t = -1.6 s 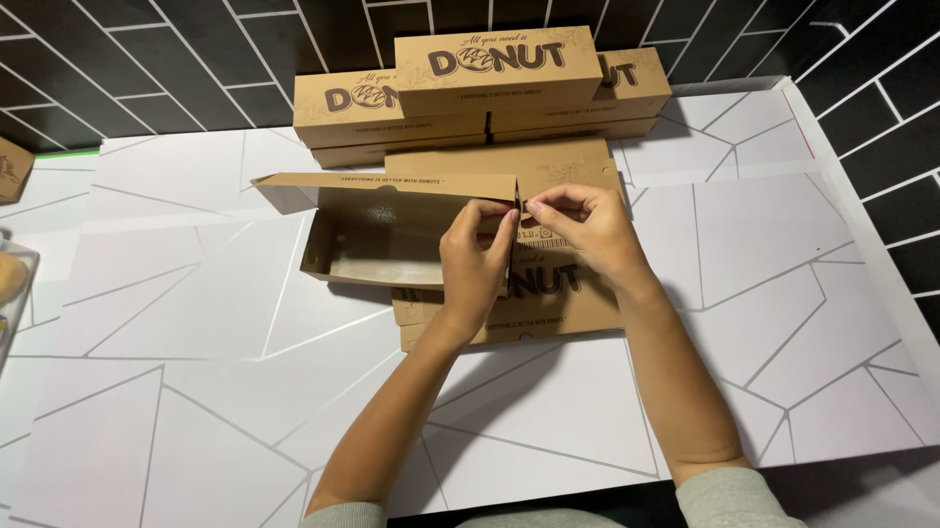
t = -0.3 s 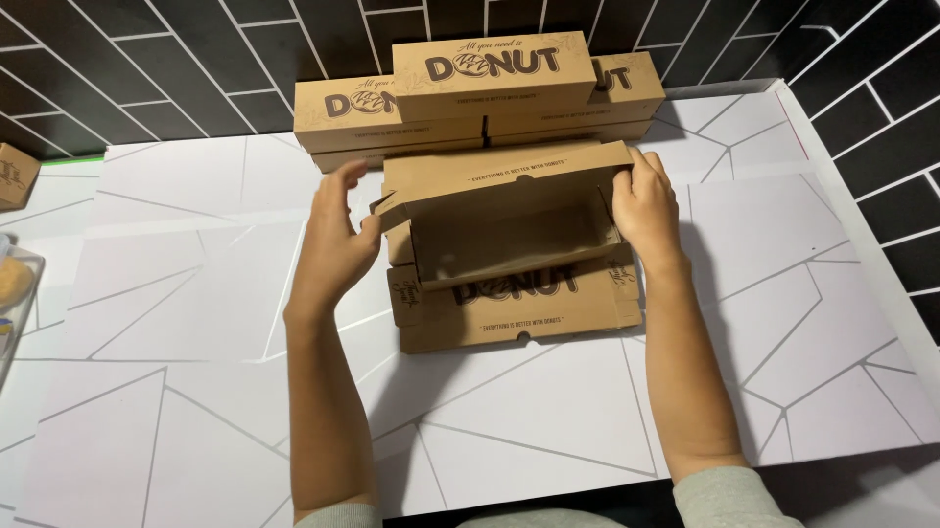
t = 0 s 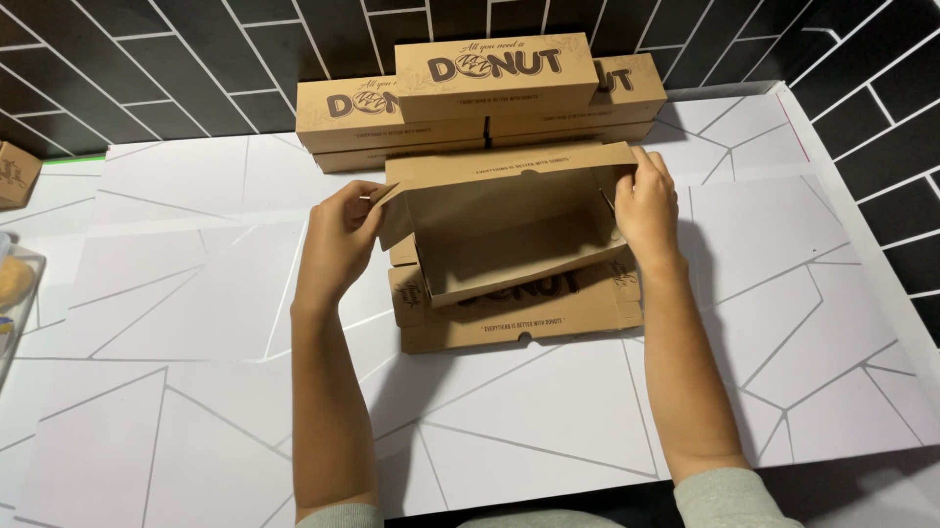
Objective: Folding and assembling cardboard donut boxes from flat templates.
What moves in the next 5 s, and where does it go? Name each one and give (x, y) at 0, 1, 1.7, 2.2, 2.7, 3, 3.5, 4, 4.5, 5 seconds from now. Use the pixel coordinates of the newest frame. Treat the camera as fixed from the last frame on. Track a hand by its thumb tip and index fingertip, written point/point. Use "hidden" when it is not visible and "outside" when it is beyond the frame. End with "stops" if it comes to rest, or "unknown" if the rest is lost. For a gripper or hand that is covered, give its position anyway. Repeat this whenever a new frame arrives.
brown cardboard donut box: (511, 232) (590, 216) (586, 215) (584, 215) (562, 214) (500, 228) (496, 225) (497, 218) (499, 217) (493, 200)
left hand: (386, 213)/(394, 194) (488, 220)/(487, 210) (487, 221)/(483, 215) (495, 226)/(481, 216) (464, 214)/(448, 176) (388, 207)/(383, 173) (374, 206)/(379, 179) (373, 210)/(385, 187) (433, 220)/(407, 183) (412, 196)/(392, 168)
right hand: (635, 178)/(633, 147) (491, 219)/(507, 211) (492, 225)/(500, 209) (513, 216)/(512, 208) (494, 233)/(467, 202) (558, 260)/(538, 235) (617, 210)/(597, 167) (613, 207)/(592, 157) (585, 184)/(570, 171) (576, 194)/(564, 161)

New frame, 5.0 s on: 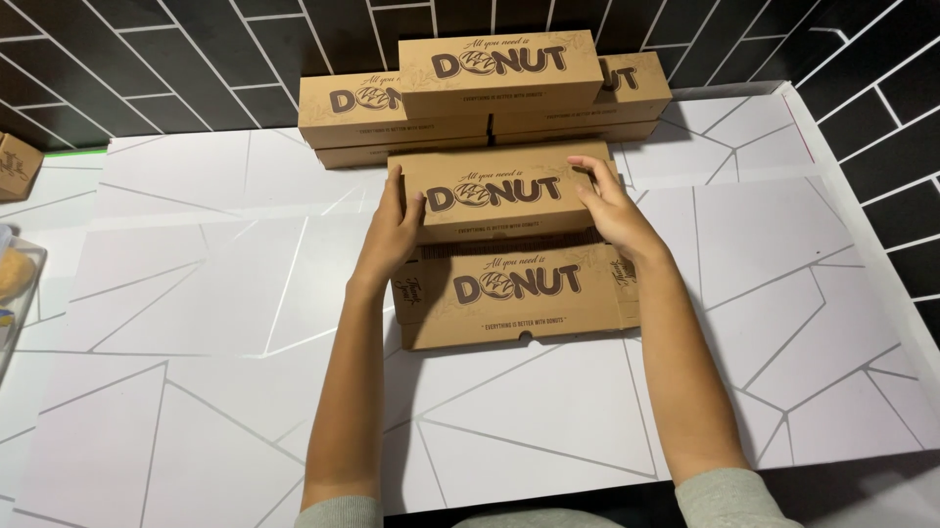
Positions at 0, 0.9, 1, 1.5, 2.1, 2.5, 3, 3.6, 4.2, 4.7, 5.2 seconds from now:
brown cardboard donut box: (496, 197) (498, 196) (498, 197) (497, 199) (498, 178) (502, 182) (504, 179) (489, 175) (521, 176) stops
left hand: (415, 192)/(396, 164) (445, 203)/(429, 173) (433, 203)/(410, 171) (477, 211)/(455, 177) (426, 169)/(380, 142) (396, 167)/(403, 158) (397, 163)/(410, 158) (384, 165)/(401, 162) (416, 162)/(418, 176) (450, 180)/(411, 137) (417, 169)/(423, 150)
right hand: (580, 192)/(569, 158) (534, 197)/(556, 164) (548, 193)/(573, 159) (514, 209)/(520, 174) (564, 162)/(611, 115) (594, 159)/(621, 119) (469, 237)/(472, 181) (489, 204)/(494, 147) (586, 186)/(630, 105) (624, 146)/(629, 150) (646, 156)/(626, 163)

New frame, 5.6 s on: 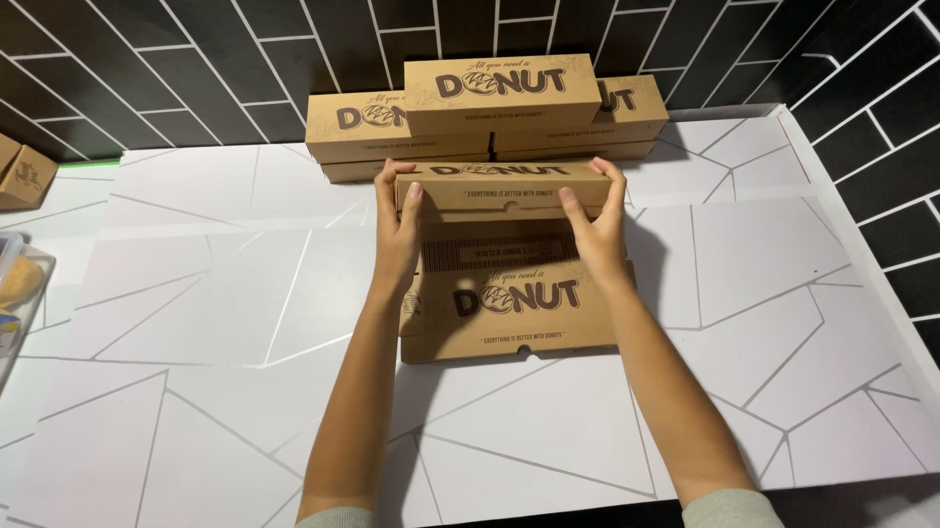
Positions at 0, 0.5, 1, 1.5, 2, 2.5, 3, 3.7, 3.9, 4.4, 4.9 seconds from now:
brown cardboard donut box: (502, 191) (503, 193) (731, 192) (809, 166) stops
cardboard donut box template: (511, 254) (511, 254) (511, 254) (511, 254) (511, 254) (511, 254) (511, 254) (512, 245) (518, 213) (520, 268) (506, 260)
left hand: (415, 183)/(414, 170) (395, 186)/(397, 150) (474, 222)/(488, 202) (473, 361)/(458, 303) (465, 361)/(449, 296) (469, 357)/(462, 304) (471, 353)/(457, 311) (399, 293)/(408, 280) (367, 238)/(374, 233) (392, 202)/(388, 200) (489, 365)/(480, 321)
right hand: (565, 190)/(598, 159) (609, 180)/(603, 158) (795, 255)/(791, 228) (833, 213)/(870, 238) (793, 238)/(831, 209) (750, 232)/(765, 215) (568, 347)/(566, 318) (649, 272)/(639, 263) (695, 210)/(694, 209) (638, 176)/(636, 172) (549, 296)/(560, 263)

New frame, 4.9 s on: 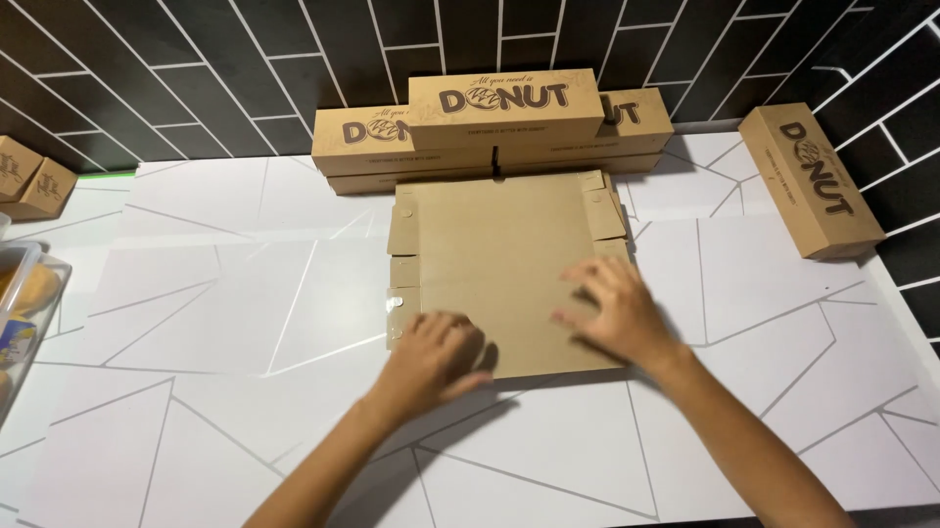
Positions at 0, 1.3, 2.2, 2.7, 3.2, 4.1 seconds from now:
cardboard donut box template: (508, 271) (511, 257) stops
left hand: (488, 377)/(480, 333) (419, 346)/(402, 310) (426, 335)/(424, 311) (422, 338)/(424, 310) (424, 341)/(426, 304) (610, 316)/(618, 292)
right hand: (550, 309)/(562, 276) (621, 336)/(634, 287) (622, 312)/(626, 304) (622, 312)/(624, 305) (621, 312)/(623, 305) (642, 297)/(651, 303)

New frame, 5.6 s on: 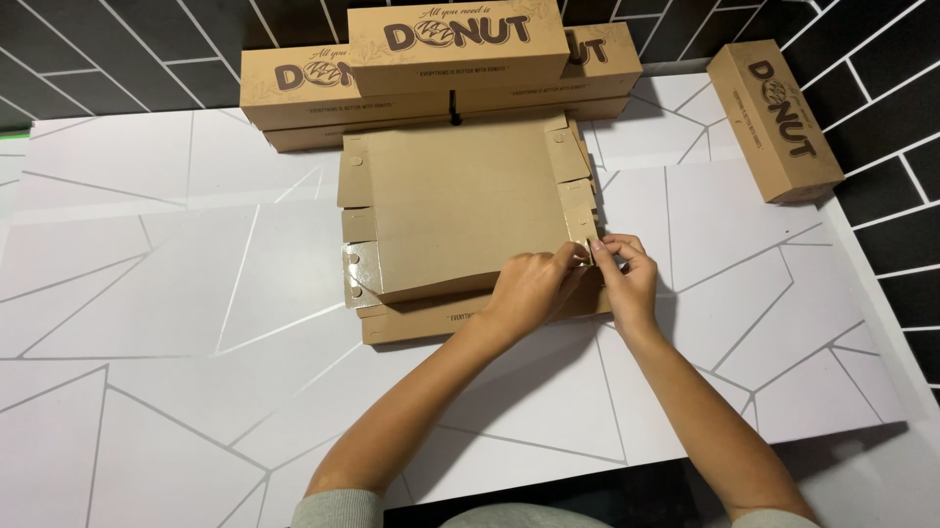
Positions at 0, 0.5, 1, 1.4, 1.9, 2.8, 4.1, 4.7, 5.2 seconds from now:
left hand: (574, 276)/(576, 260) (572, 276)/(578, 252) (576, 271)/(586, 256) (525, 274)/(545, 240) (348, 281)/(351, 288) (397, 270)/(388, 286) stops
right hand: (593, 243)/(592, 261) (602, 249)/(595, 247) (601, 254)/(596, 252) (586, 264)/(586, 252) (474, 290)/(465, 286) (423, 296)/(401, 259) (426, 299)/(399, 275) (427, 296)/(403, 266) (428, 300)/(403, 276)

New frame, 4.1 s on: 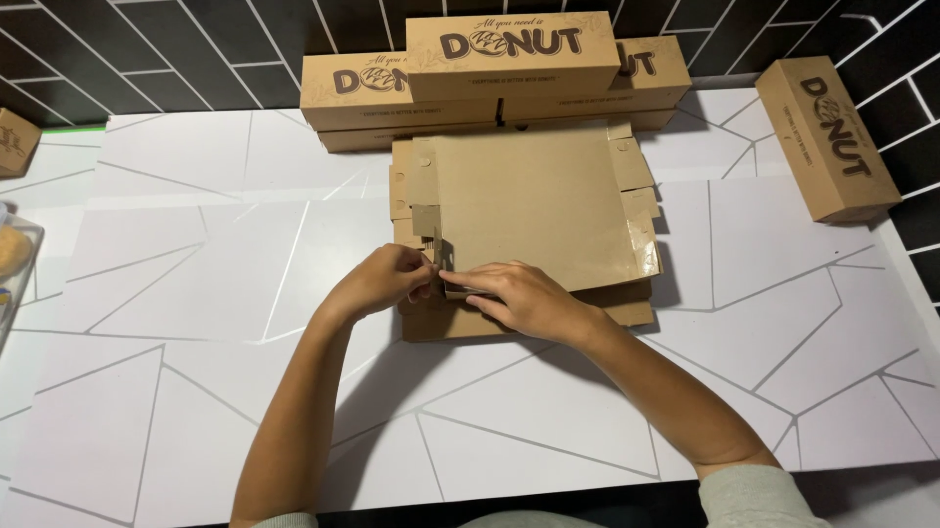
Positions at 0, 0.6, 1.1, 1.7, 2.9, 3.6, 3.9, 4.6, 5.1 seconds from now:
cardboard donut box template: (530, 211) (531, 211) (530, 212) (515, 218) (515, 222) (517, 224) (519, 227) (517, 225) (517, 214)
left hand: (433, 275)/(432, 288) (437, 272)/(440, 291) (438, 275)/(438, 287) (421, 273)/(410, 280) (409, 204)/(428, 225) (432, 235)/(384, 196) (434, 238)/(391, 197) (434, 236)/(408, 210) (415, 202)/(399, 203)
right hand: (471, 300)/(445, 275) (473, 298)/(449, 267) (472, 302)/(448, 276) (514, 267)/(504, 256) (602, 226)/(603, 220) (603, 203)/(645, 172) (602, 208)/(634, 173) (597, 198)/(612, 183) (604, 164)/(609, 157)

